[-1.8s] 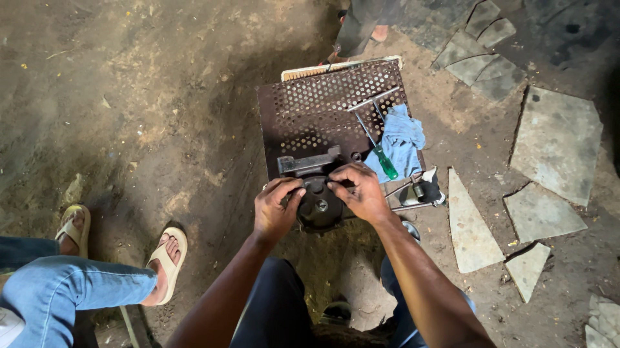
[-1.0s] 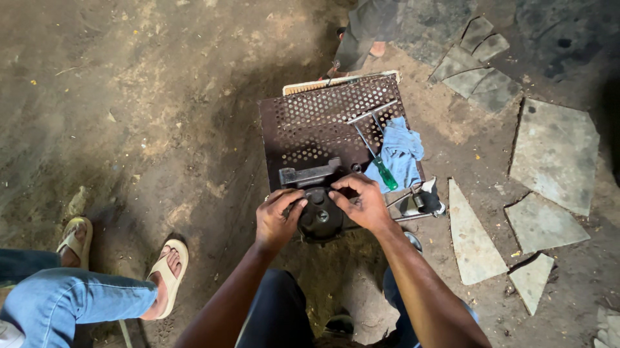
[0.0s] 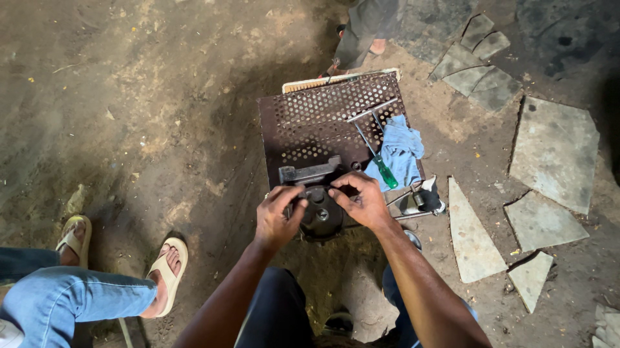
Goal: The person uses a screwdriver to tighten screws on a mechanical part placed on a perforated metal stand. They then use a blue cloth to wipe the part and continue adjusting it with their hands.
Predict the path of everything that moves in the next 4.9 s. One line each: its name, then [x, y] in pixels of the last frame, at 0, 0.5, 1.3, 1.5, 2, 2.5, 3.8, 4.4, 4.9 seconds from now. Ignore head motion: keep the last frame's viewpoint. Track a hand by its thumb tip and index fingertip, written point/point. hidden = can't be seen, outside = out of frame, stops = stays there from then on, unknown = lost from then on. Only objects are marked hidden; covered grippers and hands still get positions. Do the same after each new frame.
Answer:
left hand: [303, 201]/[301, 189] [304, 199]/[298, 190] [306, 189]/[301, 182] stops
right hand: [333, 192]/[336, 185] [333, 193]/[336, 185] [372, 181]/[370, 174] [372, 182]/[374, 175] [337, 228]/[333, 216] [332, 229]/[334, 217] [330, 226]/[344, 219] [331, 226]/[340, 221] [333, 228]/[337, 218]

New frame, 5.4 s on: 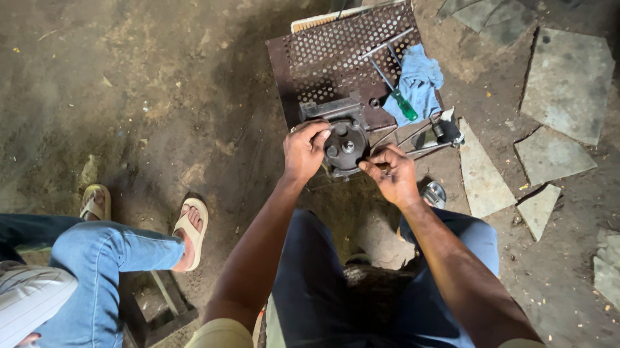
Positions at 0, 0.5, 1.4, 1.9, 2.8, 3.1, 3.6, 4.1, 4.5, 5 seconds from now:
right hand: [358, 162]/[367, 160] [359, 160]/[365, 155] [332, 176]/[333, 164] [331, 177]/[339, 160] [332, 178]/[342, 165] [332, 178]/[341, 164] [335, 178]/[337, 166] [336, 179]/[333, 167] [333, 177]/[336, 167] [381, 134]/[378, 126]

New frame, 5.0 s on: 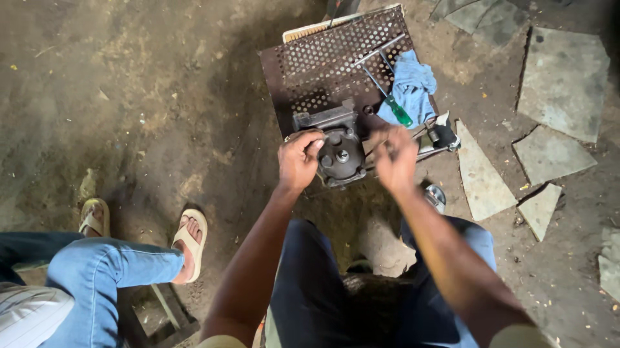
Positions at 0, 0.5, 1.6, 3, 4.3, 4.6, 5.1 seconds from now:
small metal nut: [368, 109] hidden [348, 152] [347, 149] [348, 146] [350, 144] [351, 153]
left hand: [320, 138]/[320, 132] [322, 138]/[322, 131] [323, 138]/[323, 131] [323, 139]/[322, 131] [336, 154]/[330, 140] [350, 161]/[339, 148] [346, 163]/[339, 147]
right hand: [374, 137]/[371, 130] [370, 109]/[373, 92] [349, 161]/[346, 144] [335, 160]/[348, 143] [351, 154]/[351, 145] [352, 147]/[349, 144] [352, 135]/[345, 142]

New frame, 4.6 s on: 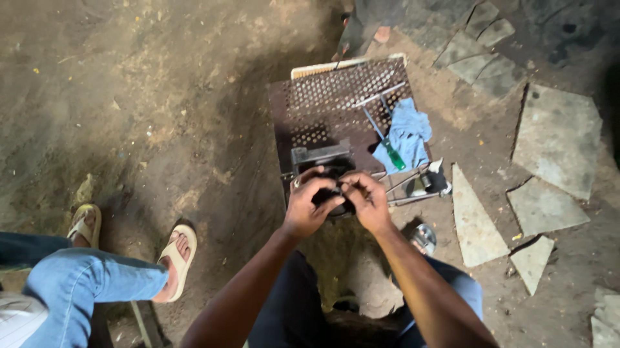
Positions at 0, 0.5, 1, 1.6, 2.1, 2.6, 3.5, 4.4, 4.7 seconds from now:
dark metal mechanical part with round cover: [327, 176] [325, 181] [326, 180] [332, 186] stops
right hand: [345, 186]/[343, 184] [346, 176]/[339, 181] [345, 175]/[341, 182] [358, 169]/[349, 179] [355, 169]/[348, 177] [349, 174]/[352, 170] [346, 181]/[347, 172] stops

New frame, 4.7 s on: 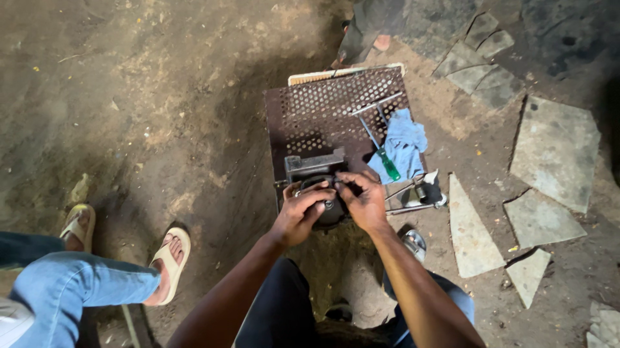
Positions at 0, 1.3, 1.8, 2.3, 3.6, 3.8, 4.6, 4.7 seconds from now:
left hand: [323, 207]/[331, 195] [328, 208]/[329, 192] [330, 210]/[330, 194] [329, 213]/[332, 195] [330, 213]/[332, 196] [334, 216]/[328, 196] stops
right hand: [341, 186]/[340, 175] [340, 182]/[339, 171] [341, 181]/[340, 171] [344, 184]/[343, 176] [339, 182]/[338, 172] [339, 183]/[338, 174] [326, 211]/[336, 201] [327, 210]/[334, 201]

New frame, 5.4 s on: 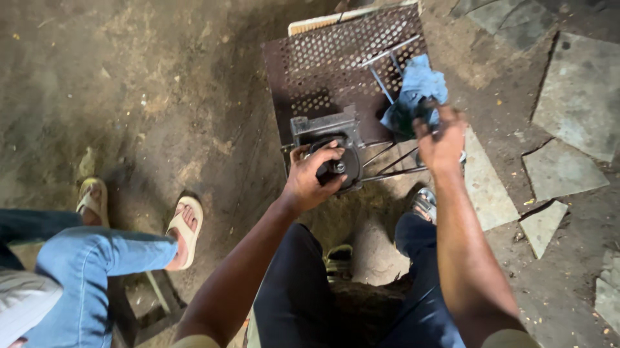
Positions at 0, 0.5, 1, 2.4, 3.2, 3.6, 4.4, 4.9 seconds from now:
blue cloth: [418, 89] [407, 82] [432, 64] [359, 192] [286, 214] [293, 215] stops
green-handled screwdriver: [393, 103] [393, 103] [393, 103] [393, 103] [393, 103] [395, 112] [399, 133] [388, 137]
right hand: [442, 93]/[445, 90] [400, 91]/[404, 75] [442, 67]/[469, 10] [379, 140]/[389, 141] [372, 146]/[392, 126] [393, 128]/[406, 118] [405, 142]/[423, 115] [377, 149]/[389, 125]

